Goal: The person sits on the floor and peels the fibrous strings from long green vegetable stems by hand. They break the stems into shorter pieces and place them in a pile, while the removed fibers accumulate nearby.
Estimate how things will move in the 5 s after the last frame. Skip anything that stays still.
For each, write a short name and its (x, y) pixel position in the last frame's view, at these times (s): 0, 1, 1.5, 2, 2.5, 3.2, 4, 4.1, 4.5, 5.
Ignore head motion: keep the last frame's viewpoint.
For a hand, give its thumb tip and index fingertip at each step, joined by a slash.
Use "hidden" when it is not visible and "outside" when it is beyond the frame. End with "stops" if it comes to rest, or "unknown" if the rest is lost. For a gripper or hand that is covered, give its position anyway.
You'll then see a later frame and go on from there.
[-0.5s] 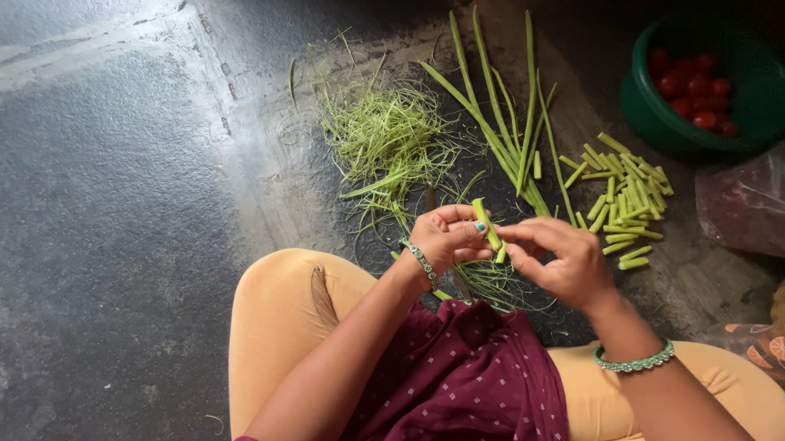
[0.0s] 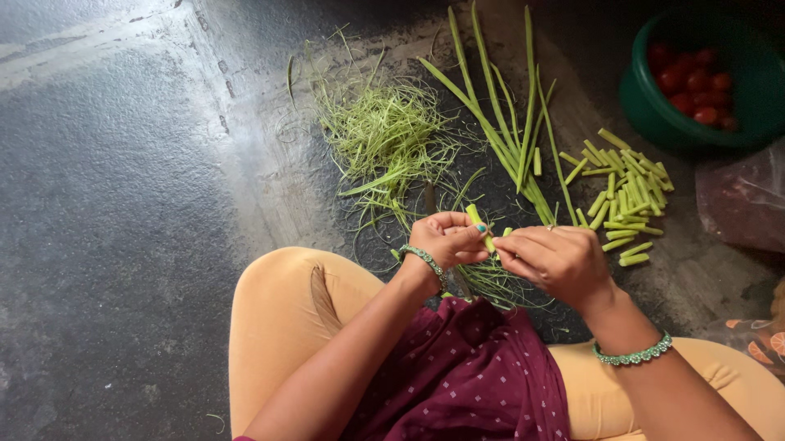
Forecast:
short green stem piece: (481, 228) (498, 237) (517, 229) (541, 192) (519, 218) (493, 197) (491, 215) stops
left hand: (480, 226)/(476, 225) (492, 238)/(500, 227) (512, 228)/(524, 225) (542, 185)/(547, 194) (513, 222)/(523, 203) (484, 198)/(485, 190) (486, 217)/(483, 210) stops
right hand: (501, 253)/(503, 242) (531, 214)/(536, 210) (564, 159)/(564, 161) (589, 181)/(580, 161) (579, 240)/(564, 212) (527, 220)/(522, 206) (519, 238)/(514, 224) (518, 240)/(512, 226) (513, 239)/(512, 225) (514, 239)/(518, 233)

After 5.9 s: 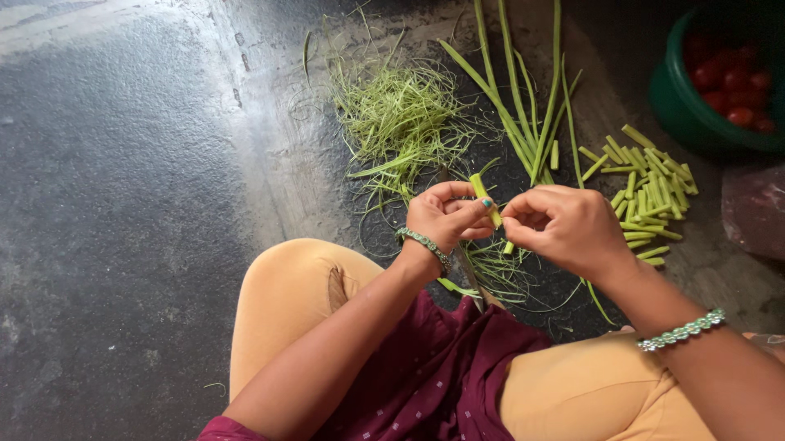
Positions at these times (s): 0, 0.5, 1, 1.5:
right hand: (508, 222)/(511, 214) (507, 223)/(518, 216) (532, 205)/(526, 200) (508, 223)/(507, 216)

